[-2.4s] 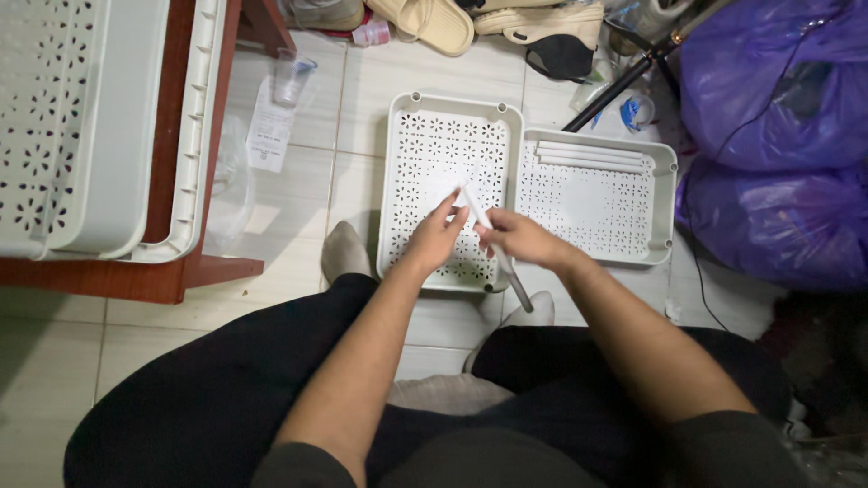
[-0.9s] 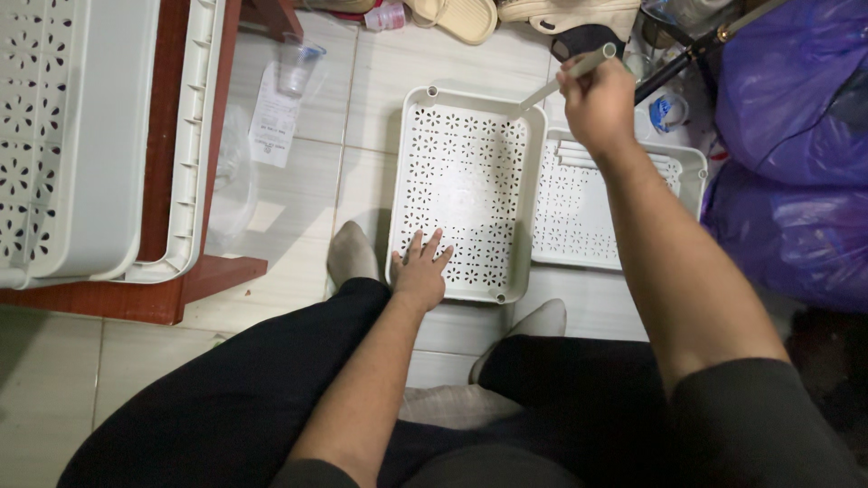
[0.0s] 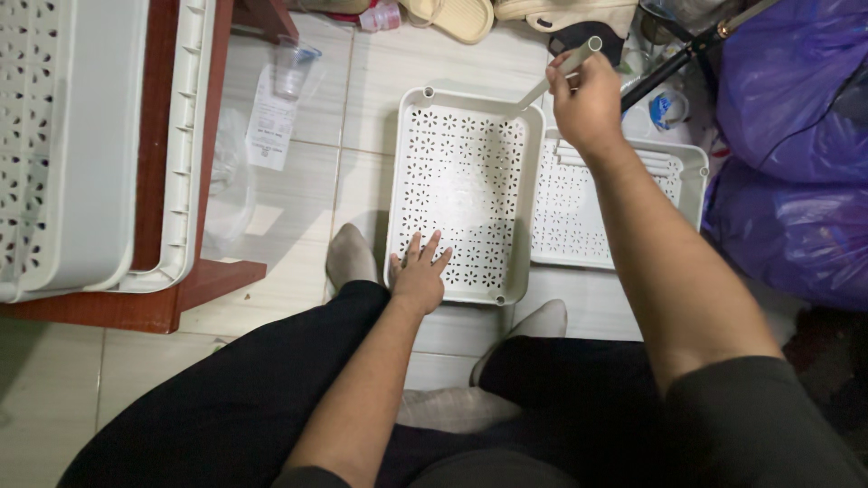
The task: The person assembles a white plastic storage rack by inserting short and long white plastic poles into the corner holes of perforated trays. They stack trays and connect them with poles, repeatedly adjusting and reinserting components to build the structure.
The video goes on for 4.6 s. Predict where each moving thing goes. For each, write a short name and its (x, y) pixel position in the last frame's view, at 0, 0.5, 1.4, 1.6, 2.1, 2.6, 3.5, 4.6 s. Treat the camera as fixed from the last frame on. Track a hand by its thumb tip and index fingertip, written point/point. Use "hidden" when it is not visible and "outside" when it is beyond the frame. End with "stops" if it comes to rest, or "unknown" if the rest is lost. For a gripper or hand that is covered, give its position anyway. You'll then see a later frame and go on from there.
white plastic pole: (553, 79) (556, 76) (555, 76) (558, 72) (569, 66) stops
white plastic pole: (610, 167) (610, 167) (610, 167) (610, 167) (614, 158) (615, 169) (457, 205) (408, 55)
left hand: (434, 280)/(451, 250) (431, 280)/(449, 251) (435, 279)/(450, 250) (437, 281)/(451, 250) (439, 280)/(448, 249) (436, 276)/(447, 246) (465, 226)/(459, 214) (427, 73)/(424, 58)
right hand: (548, 69)/(558, 61) (607, 35)/(570, 54) (605, 31)/(570, 54) (604, 33)/(570, 47) (566, 160)/(573, 150) (559, 172)/(562, 180) (460, 250)/(470, 233) (456, 272)/(456, 218)

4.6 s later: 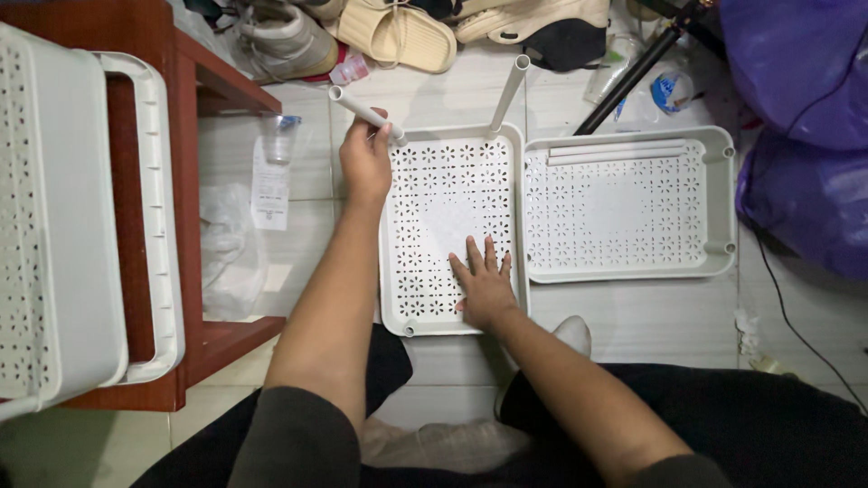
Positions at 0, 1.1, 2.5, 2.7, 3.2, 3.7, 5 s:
white perforated plastic tray: (452, 229) (450, 235) (432, 181) (433, 182) (432, 184) (448, 178) (449, 181)
white plastic pole: (507, 95) (507, 95) (488, 33) (488, 39) (501, 57) stops
white plastic pole: (366, 114) (382, 110) (359, 35) (364, 40) (389, 64) stops
white plastic pole: (616, 156) (616, 156) (616, 156) (616, 156) (611, 183) (595, 138) (391, 307)
left hand: (387, 125)/(382, 112) (393, 127)/(389, 116) (373, 261)/(365, 245) (374, 261)/(368, 246) (378, 261)/(370, 247) (376, 253)/(370, 242) (378, 262)/(380, 258)
right hand: (459, 308)/(452, 254) (454, 311)/(449, 256) (525, 145)/(527, 142) (543, 171)/(558, 155) (554, 192)/(564, 190) (496, 177)/(514, 156) (402, 297)/(396, 289)

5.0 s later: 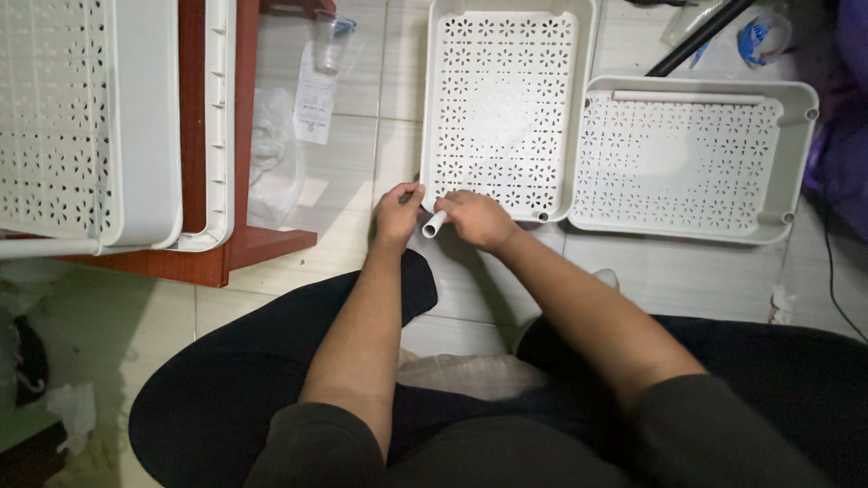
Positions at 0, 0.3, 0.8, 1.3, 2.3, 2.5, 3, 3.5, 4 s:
white perforated plastic tray: (506, 108) (505, 107) (505, 104) (499, 94) (504, 93) (510, 86) (513, 96) (512, 93) (503, 90)
white plastic pole: (688, 98) (688, 98) (688, 98) (688, 98) (706, 104) (726, 98) (581, 193) (550, 206) (548, 201)
left hand: (422, 188)/(424, 186) (422, 189)/(425, 187) (425, 187)/(426, 185) (423, 176)/(428, 181) (437, 185)/(434, 199) (431, 190)/(426, 195) (529, 228)/(531, 215) (534, 212)/(536, 199) (528, 209)/(529, 204)
right hand: (444, 221)/(439, 212) (444, 221)/(440, 213) (454, 223)/(445, 196) (623, 102)/(634, 84) (633, 129)/(669, 126) (631, 127)/(650, 112) (554, 209)/(554, 198) (546, 206)/(548, 206) (546, 207)/(543, 206)

